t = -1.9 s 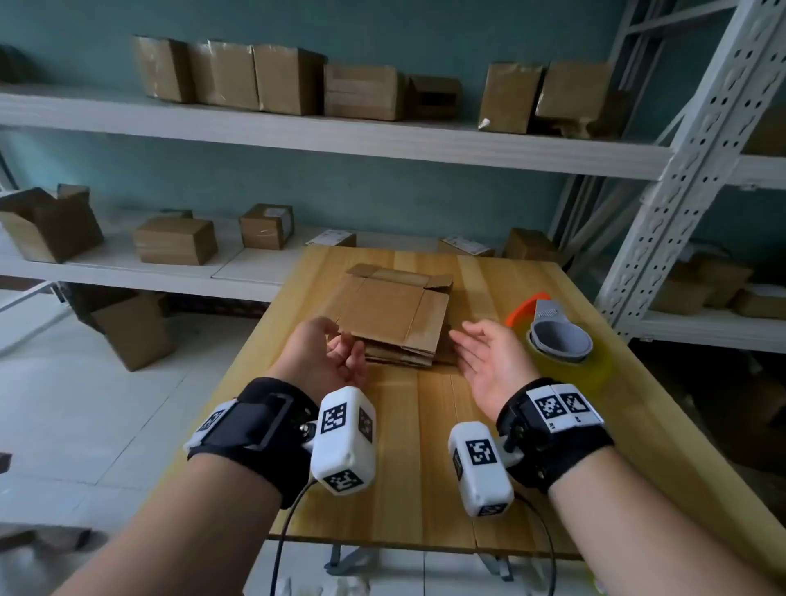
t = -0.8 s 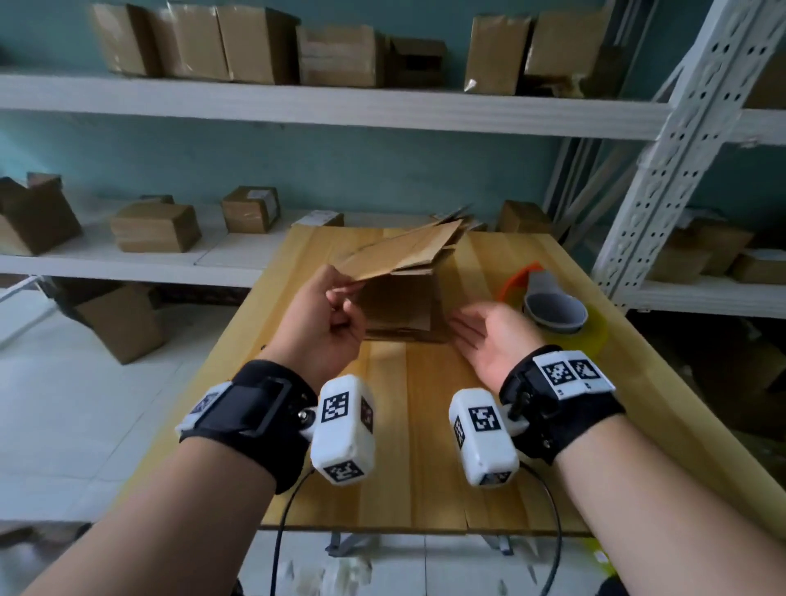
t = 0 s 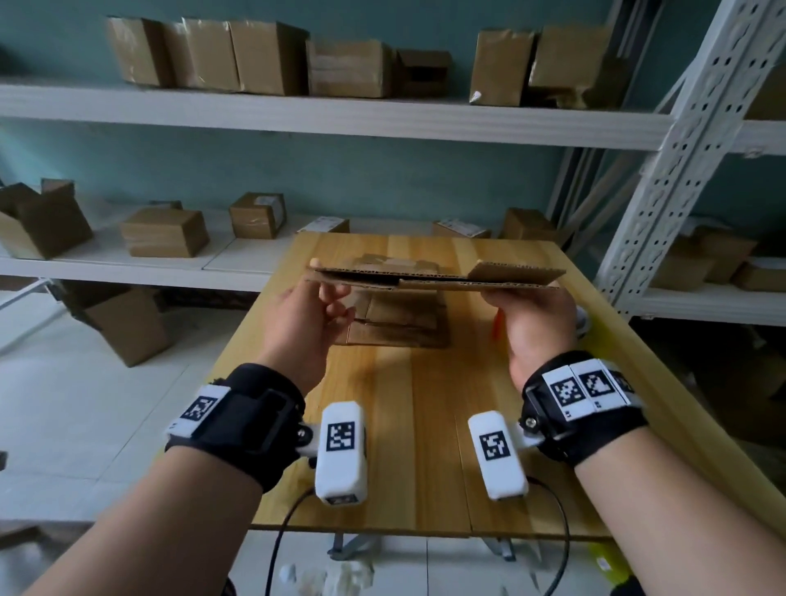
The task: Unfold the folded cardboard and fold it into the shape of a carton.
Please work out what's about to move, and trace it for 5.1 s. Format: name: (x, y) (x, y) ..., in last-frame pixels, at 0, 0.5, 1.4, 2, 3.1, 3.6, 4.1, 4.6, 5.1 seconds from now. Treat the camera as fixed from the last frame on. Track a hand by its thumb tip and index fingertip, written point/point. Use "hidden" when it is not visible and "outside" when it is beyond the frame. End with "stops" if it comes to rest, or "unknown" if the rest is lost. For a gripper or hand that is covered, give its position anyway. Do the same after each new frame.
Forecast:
brown cardboard carton: (435, 278) (436, 280) (417, 287) (435, 293) (438, 297) (433, 303) (436, 300) (441, 303) (432, 313)
left hand: (324, 276)/(335, 277) (389, 297)/(372, 271) (394, 297)/(342, 256) (404, 313)/(364, 269) (408, 327)/(408, 264) (396, 323)/(398, 279) (397, 269)/(374, 219) (401, 265)/(398, 240) (383, 260)/(391, 263)
right hand: (483, 288)/(494, 271) (493, 292)/(501, 283) (452, 292)/(479, 286) (467, 312)/(491, 303) (452, 325)/(480, 271) (460, 324)/(489, 281) (467, 312)/(512, 245) (460, 315)/(496, 244) (449, 322)/(478, 258)

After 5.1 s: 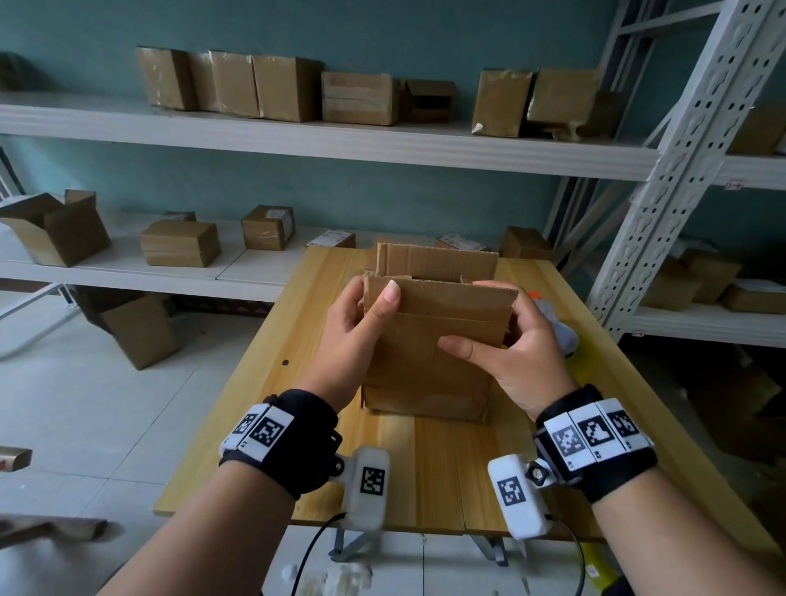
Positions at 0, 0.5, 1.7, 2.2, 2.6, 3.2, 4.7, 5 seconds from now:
brown cardboard carton: (434, 334) (434, 334) (437, 339) (435, 338) (436, 338) (434, 341) (425, 357) (423, 358)
left hand: (392, 288)/(398, 287) (390, 288)/(396, 289) (399, 289)/(410, 290) (400, 291)/(411, 268) (400, 287)/(413, 265) (400, 292)/(387, 253) (382, 298)/(389, 291) (387, 297)/(388, 294)
right hand: (449, 343)/(475, 286) (448, 346)/(474, 298) (479, 306)/(477, 298) (474, 307)/(478, 300) (476, 301)/(476, 304) (473, 302)/(481, 298) (464, 314)/(462, 313) (464, 318)/(464, 315)

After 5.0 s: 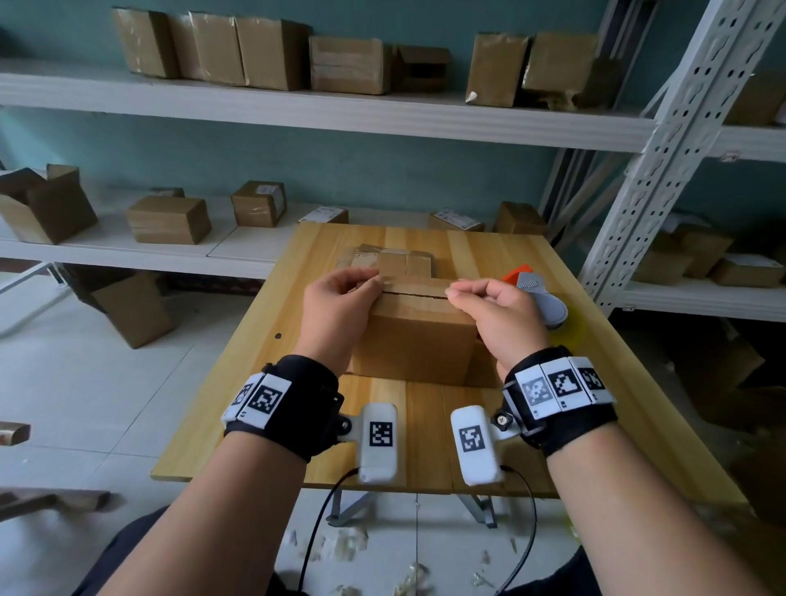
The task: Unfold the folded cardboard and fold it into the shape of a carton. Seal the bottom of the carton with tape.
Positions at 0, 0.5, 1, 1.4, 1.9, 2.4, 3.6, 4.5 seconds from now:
brown cardboard carton: (414, 329) (425, 329) (387, 317) (388, 293) stops
orange tape dispenser with tape roll: (542, 306) (542, 306) (542, 306) (542, 317) (558, 371) (626, 338) (565, 414) (542, 413)
left hand: (378, 269)/(379, 267) (399, 273)/(404, 277) (434, 302)/(440, 288) (477, 254)/(479, 264) (483, 306)/(489, 334) (491, 282)/(491, 326) (435, 334)/(451, 340) (414, 324)/(424, 338)
right hand: (455, 290)/(455, 287) (449, 283)/(449, 289) (490, 280)/(488, 279) (481, 313)/(510, 304) (485, 363)/(518, 354) (581, 282)/(585, 335) (498, 348)/(503, 359) (492, 362)/(500, 364)

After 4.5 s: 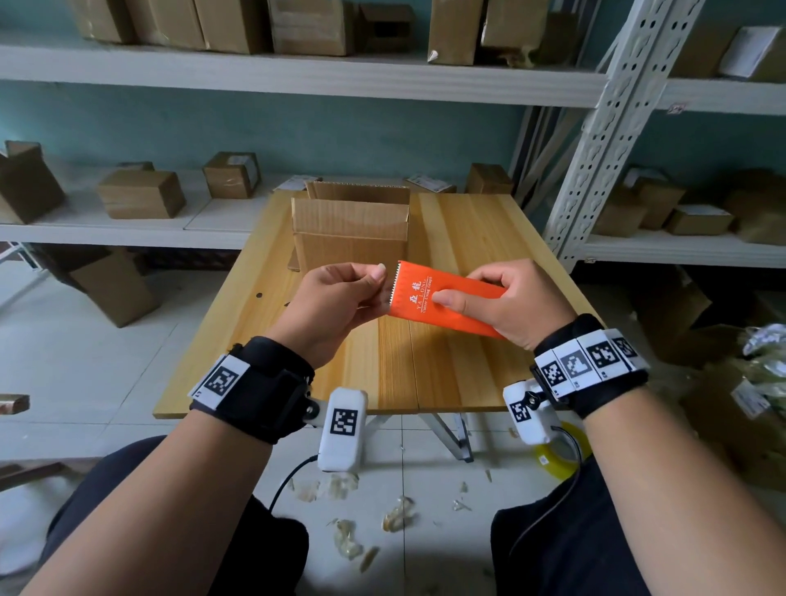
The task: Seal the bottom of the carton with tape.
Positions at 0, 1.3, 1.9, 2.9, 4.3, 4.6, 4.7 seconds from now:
orange tape dispenser with tape roll: (450, 299) (498, 307) (498, 308) (465, 286) (473, 261) stops
strip of clear tape: (387, 285) (356, 279) (374, 274) (420, 285) (372, 234) (353, 199) (345, 185)
left hand: (379, 270)/(389, 283) (269, 253)/(274, 259) (313, 252)/(302, 260) (407, 293)/(393, 294) (321, 188)/(326, 193) (280, 157)/(283, 162) (263, 139)/(265, 141)
right hand: (442, 293)/(455, 300) (491, 305)/(510, 312) (480, 297)/(510, 306) (443, 266)/(470, 272) (426, 253)/(411, 269) (445, 225)/(464, 225) (440, 202)/(470, 196)

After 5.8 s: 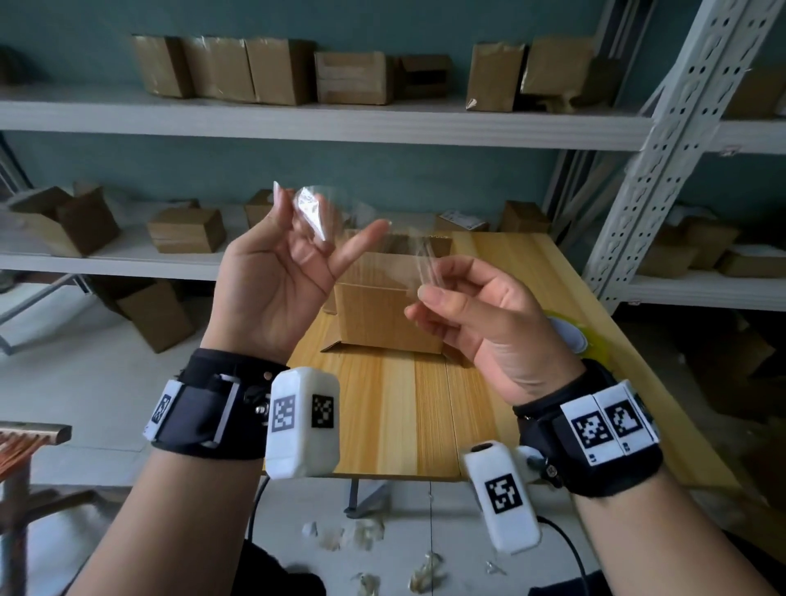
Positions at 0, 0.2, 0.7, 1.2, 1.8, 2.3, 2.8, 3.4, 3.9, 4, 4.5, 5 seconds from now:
brown cardboard carton: (388, 301) (388, 301) (388, 301) (388, 301) (388, 301) (388, 301) (388, 301) (388, 301) (388, 301) (388, 301) (410, 302) (410, 320)
strip of clear tape: (371, 230) (369, 222) (383, 220) (395, 223) (416, 226) (408, 223) (388, 242) (381, 255) (405, 192) (411, 196) (420, 217) (431, 224)
left hand: (293, 193)/(319, 196) (293, 196)/(315, 199) (304, 199)/(326, 205) (313, 196)/(333, 193) (327, 184)/(342, 175) (328, 197)/(339, 190) (301, 208)/(313, 202) (297, 213)/(301, 233) (326, 158)/(333, 169) (340, 165)/(343, 174) (344, 192)/(352, 193) (370, 221)/(363, 227)
right hand: (417, 305)/(431, 272) (417, 315)/(437, 260) (445, 276)/(460, 249) (460, 268)/(490, 236) (498, 265)/(587, 203) (495, 257)/(495, 236) (477, 269)/(496, 212) (455, 312)/(462, 262) (490, 210)/(503, 200) (487, 218)/(498, 206) (498, 226)/(499, 230) (503, 235)/(495, 236)

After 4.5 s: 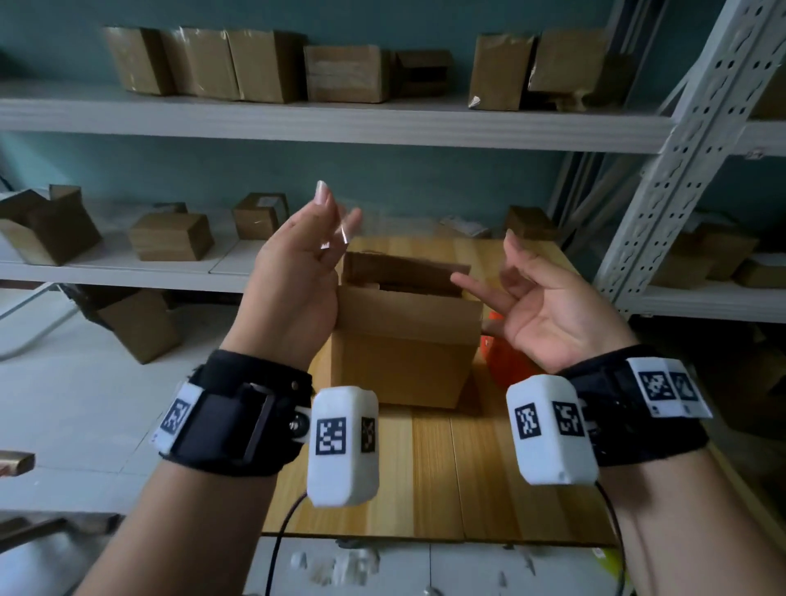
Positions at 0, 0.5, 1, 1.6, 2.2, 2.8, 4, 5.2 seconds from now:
brown cardboard carton: (405, 334) (403, 358) (404, 360) (393, 372) (405, 377) (419, 374) (422, 369) (421, 367)
strip of clear tape: (418, 231) (430, 240) (448, 254) (427, 239) (405, 229) (394, 272) (415, 277) (408, 286)
left hand: (327, 201)/(337, 203) (357, 237)/(349, 244) (410, 258)/(393, 265) (328, 210)/(327, 233) (336, 248)/(331, 244) (321, 243)/(326, 232) (353, 266)/(353, 265) (336, 279)/(340, 282)
right hand: (509, 242)/(510, 246) (516, 253)/(506, 254) (517, 249)/(510, 259) (522, 254)/(518, 263) (473, 237)/(478, 248) (468, 274)/(479, 270) (480, 266)/(488, 269) (483, 270)/(489, 273)

